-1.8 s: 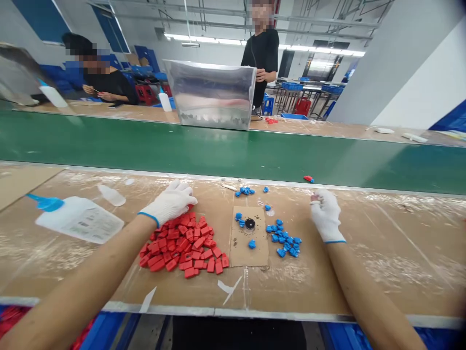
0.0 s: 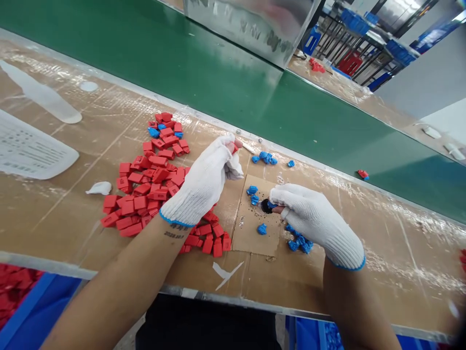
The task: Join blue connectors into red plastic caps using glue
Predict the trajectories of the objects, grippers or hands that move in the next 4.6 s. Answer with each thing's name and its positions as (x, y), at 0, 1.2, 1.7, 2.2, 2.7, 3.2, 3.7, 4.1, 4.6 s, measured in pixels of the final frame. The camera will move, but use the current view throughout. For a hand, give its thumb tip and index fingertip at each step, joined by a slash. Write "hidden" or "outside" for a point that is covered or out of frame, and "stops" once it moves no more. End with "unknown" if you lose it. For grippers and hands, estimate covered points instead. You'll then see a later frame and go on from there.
red plastic cap: (234, 149) hidden hidden hidden hidden (248, 157) (281, 189) (279, 197) (279, 200)
blue connector: (272, 204) (270, 204) (269, 205) (273, 205) (272, 206) (294, 196) (318, 199) (304, 201) (295, 205)
left hand: (232, 144)/(241, 147) (234, 145)/(233, 157) (233, 146)/(233, 157) (234, 147)/(235, 155) (234, 148)/(235, 157) (252, 159)/(261, 160) (293, 187)/(281, 198) (288, 194)/(287, 196) (294, 202)/(286, 201)
right hand: (286, 205)/(274, 209) (284, 208)/(274, 211) (283, 209)/(272, 213) (291, 209)/(279, 211) (289, 210)/(276, 212) (297, 197)/(297, 200) (314, 200)/(319, 201) (305, 200)/(309, 209) (299, 204)/(305, 223)

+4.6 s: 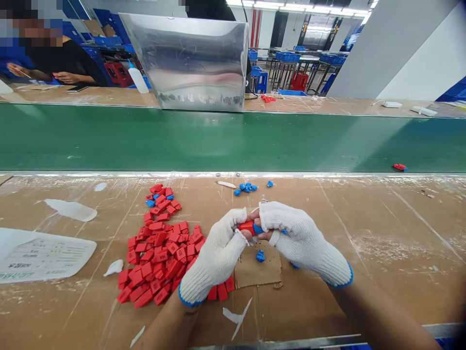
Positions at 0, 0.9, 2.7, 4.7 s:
red plastic cap: (247, 228) (295, 275) (302, 292) (292, 277)
blue connector: (258, 228) (302, 275) (305, 286) (295, 274)
left hand: (254, 227)/(257, 226) (280, 279)/(283, 280) (283, 283)/(290, 279) (275, 269)/(280, 274)
right hand: (262, 227)/(267, 242) (329, 227)/(269, 233) (306, 212)/(278, 269) (288, 213)/(254, 259)

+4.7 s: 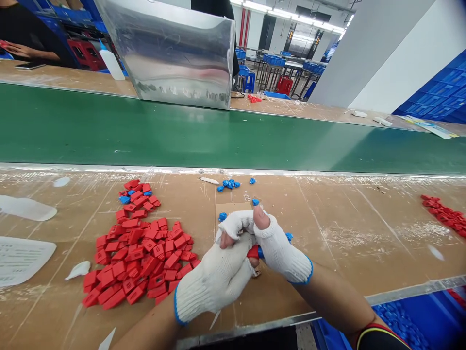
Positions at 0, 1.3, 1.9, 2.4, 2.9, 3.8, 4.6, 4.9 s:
red plastic cap: (253, 252) (300, 161) (301, 174) stops
blue connector: (261, 253) hidden (306, 175) stops
red plastic cap: hidden hidden hidden hidden (174, 198) (190, 196) stops
blue connector: hidden hidden hidden (276, 195) (245, 210) (236, 224) (241, 221) (239, 221)
right hand: (260, 202)/(230, 247) (295, 161)/(298, 157) (286, 220)/(279, 222) (273, 200)/(270, 199) (252, 211)/(245, 217) (252, 224)/(241, 228) (251, 218)/(243, 224) (247, 218)/(241, 225)

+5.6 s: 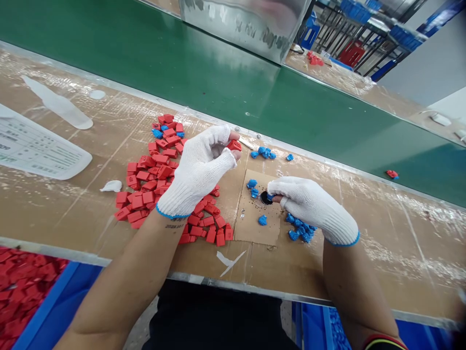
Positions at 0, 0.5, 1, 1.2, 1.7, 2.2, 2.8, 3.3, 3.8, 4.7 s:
red plastic cap: (234, 146) (260, 154) (310, 174) (326, 174) (336, 183) (316, 186) (345, 182) (362, 246) (348, 251) (347, 138)
blue connector: (270, 196) (300, 186) (307, 189) (308, 192) (297, 197) (289, 197) (296, 193) (311, 241) hidden hidden
left hand: (237, 153)/(240, 142) (257, 169)/(256, 154) (286, 202)/(279, 187) (285, 200)/(286, 193) (284, 202)/(276, 192) (267, 198)/(269, 196) (282, 205)/(282, 184) (295, 233)/(291, 231) (280, 240)/(289, 241) (229, 179)/(232, 170)
right hand: (280, 195)/(270, 200) (299, 187)/(300, 182) (316, 195)/(316, 186) (318, 198)/(315, 189) (295, 203)/(302, 195) (287, 204)/(300, 202) (288, 197)/(297, 197) (415, 214)/(299, 192) (355, 186)/(275, 238) (325, 139)/(329, 138)

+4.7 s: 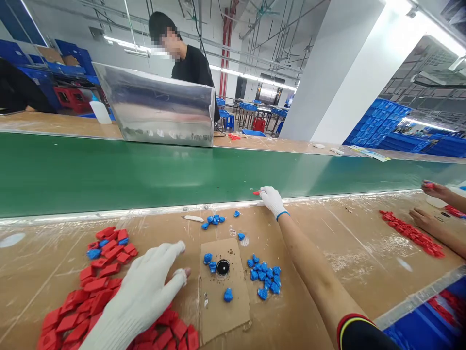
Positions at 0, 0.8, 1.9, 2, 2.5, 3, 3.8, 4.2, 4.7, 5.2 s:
red plastic cap: (257, 193) (266, 212) stops
red plastic cap: hidden hidden (172, 243) (170, 243) (171, 243) (170, 243) (170, 243) (172, 243) (172, 242) (180, 248)
blue connector: hidden hidden (228, 257) (226, 259) (222, 265) (219, 268) (219, 267) (220, 267) (225, 264) (228, 260)
left hand: (180, 269)/(183, 255) (171, 266)/(173, 263) (179, 244)/(180, 240) (179, 244)/(180, 241) (178, 245)/(180, 241) (174, 246)/(177, 244) (175, 245)/(177, 246) (176, 244)/(178, 246) (176, 244)/(179, 244) (172, 241)/(179, 243)
right hand: (251, 194)/(254, 191) (268, 271)/(267, 274) (230, 259)/(234, 263) (232, 261)/(235, 268) (237, 262)/(231, 273) (232, 265)/(228, 276) (232, 266)/(228, 276) (232, 264)/(228, 276) (229, 263)/(228, 259) (232, 262)/(231, 256)

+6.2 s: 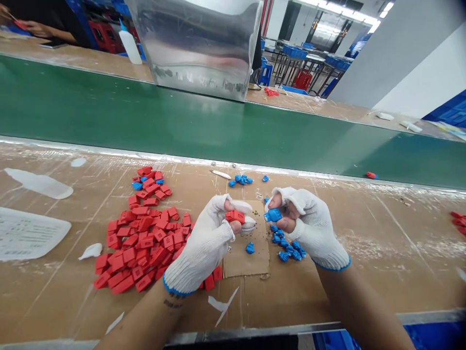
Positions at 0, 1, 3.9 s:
red plastic cap: (234, 217) (242, 227) hidden
blue connector: (273, 215) (260, 228) hidden
left hand: (246, 221)/(231, 213) (237, 213)/(239, 233) (167, 194)/(165, 190)
right hand: (270, 221)/(290, 222) (259, 235)/(279, 247) unknown

